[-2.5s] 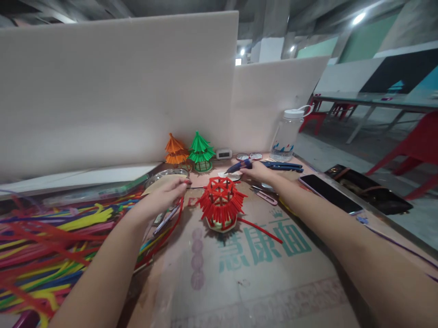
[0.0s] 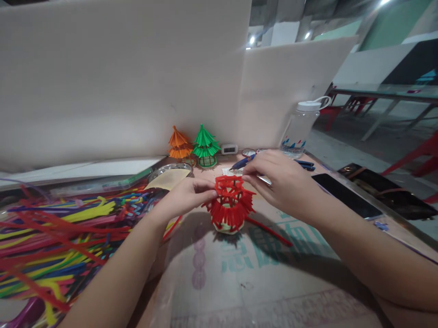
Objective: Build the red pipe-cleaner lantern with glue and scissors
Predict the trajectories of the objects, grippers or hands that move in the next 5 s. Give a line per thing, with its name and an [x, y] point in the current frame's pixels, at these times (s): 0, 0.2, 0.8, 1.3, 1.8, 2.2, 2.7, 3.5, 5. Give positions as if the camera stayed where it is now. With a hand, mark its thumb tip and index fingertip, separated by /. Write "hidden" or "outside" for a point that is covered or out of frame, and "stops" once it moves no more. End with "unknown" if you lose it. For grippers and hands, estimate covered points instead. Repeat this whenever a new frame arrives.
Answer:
red pipe-cleaner lantern: [229, 204] [232, 204] [237, 208] [237, 209] [237, 208] [237, 208] [232, 209] [223, 219] [219, 218]
left hand: [220, 193]/[220, 199] [224, 196]/[225, 205] [221, 197]/[224, 212] [227, 190]/[223, 210] [227, 191]/[223, 211] [225, 189]/[219, 209] [215, 182]/[209, 199] [223, 194]/[224, 197] [203, 196]/[199, 168]
right hand: [246, 175]/[246, 179] [248, 178]/[248, 185] [251, 182]/[252, 188] [251, 184]/[253, 192] [252, 186]/[254, 194] [257, 182]/[253, 184] [245, 198]/[239, 198] [229, 210]/[229, 212] [251, 187]/[247, 189]

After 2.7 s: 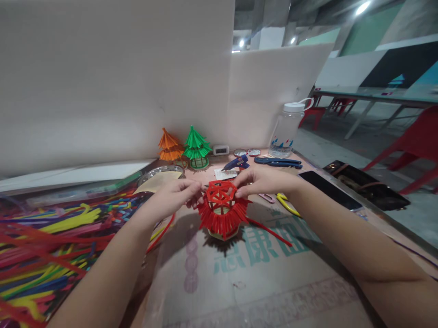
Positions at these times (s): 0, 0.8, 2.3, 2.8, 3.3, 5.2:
red pipe-cleaner lantern: [222, 210] [214, 220] [210, 220] [210, 220] [215, 207] hidden
left hand: [205, 183]/[200, 201] [212, 195]/[214, 197] [192, 198]/[188, 170] [189, 240]/[191, 200] [224, 234]/[221, 210] unknown
right hand: [234, 197]/[230, 198] [219, 211]/[219, 213] [240, 187]/[237, 189] [249, 197]/[244, 189] [254, 164]/[249, 162] [238, 213]/[227, 213]

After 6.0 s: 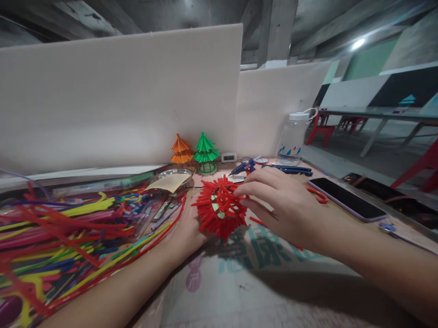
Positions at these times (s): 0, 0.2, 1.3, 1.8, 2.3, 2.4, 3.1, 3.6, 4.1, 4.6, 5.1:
red pipe-cleaner lantern: hidden hidden hidden [220, 208] [225, 209] [227, 210] [227, 214] [230, 208] [230, 211] stops
right hand: [245, 197]/[236, 198] [248, 199]/[233, 200] [244, 203]/[229, 199] [244, 198]/[235, 202] [249, 189]/[243, 185] [248, 192]/[244, 192] [235, 200]/[231, 204] [237, 198]/[229, 200] [237, 199]/[229, 201] [237, 203]/[228, 207] [239, 202]/[230, 206]

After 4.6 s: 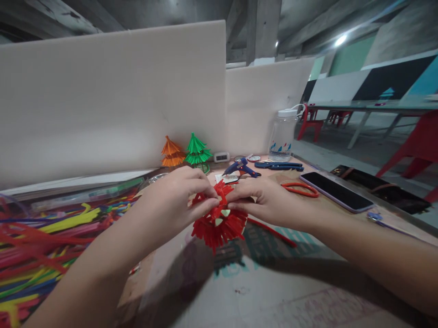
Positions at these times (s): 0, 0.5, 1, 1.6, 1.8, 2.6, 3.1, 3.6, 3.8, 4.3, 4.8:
left hand: [216, 198]/[213, 205] [207, 183]/[208, 186] [211, 189]/[214, 197] [215, 204]/[210, 221] [215, 205]/[209, 222] [201, 184]/[196, 189] [209, 189]/[199, 206] [207, 185]/[201, 200] [207, 190]/[204, 201] [207, 184]/[201, 197] [218, 200]/[221, 203]
right hand: [228, 206]/[219, 210] [230, 205]/[222, 208] [235, 206]/[228, 211] [235, 208]/[224, 213] [234, 208]/[223, 213] [236, 206]/[230, 211] [234, 202]/[230, 206] [233, 199]/[228, 202] [234, 199]/[228, 202] [233, 199]/[229, 203] [232, 207]/[225, 210]

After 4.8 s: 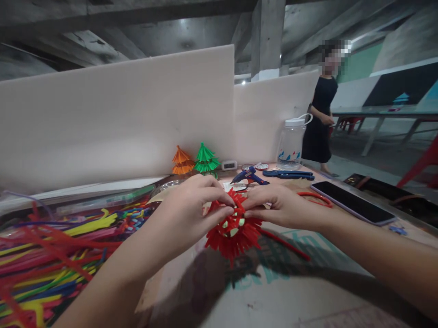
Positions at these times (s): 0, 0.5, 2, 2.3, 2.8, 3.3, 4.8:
left hand: [230, 208]/[233, 211] [232, 210]/[232, 213] [230, 208]/[236, 209] [216, 197]/[218, 200] [226, 206]/[231, 219] [227, 213]/[225, 226] [228, 216]/[234, 220]

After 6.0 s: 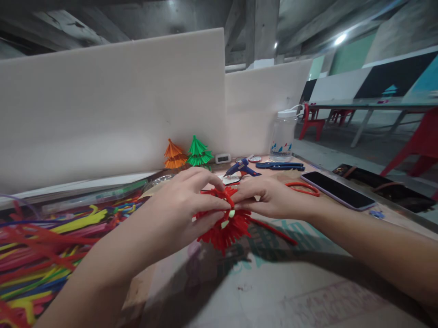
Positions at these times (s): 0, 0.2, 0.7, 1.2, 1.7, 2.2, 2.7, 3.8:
red pipe-cleaner lantern: [224, 220] [223, 219] [223, 221] [225, 212] [227, 212] [232, 211] [233, 213] [218, 214]
left hand: [222, 211]/[232, 213] [217, 201]/[222, 203] [229, 204]/[227, 203] [198, 164]/[194, 177] [212, 198]/[207, 212] [231, 200]/[234, 204] [232, 201]/[236, 210] [201, 207]/[202, 177]
right hand: [235, 208]/[225, 211] [235, 208]/[225, 212] [234, 211]/[225, 214] [235, 202]/[231, 204] [239, 198]/[239, 203] [241, 192]/[237, 196] [241, 194]/[238, 201] [254, 173]/[253, 161]

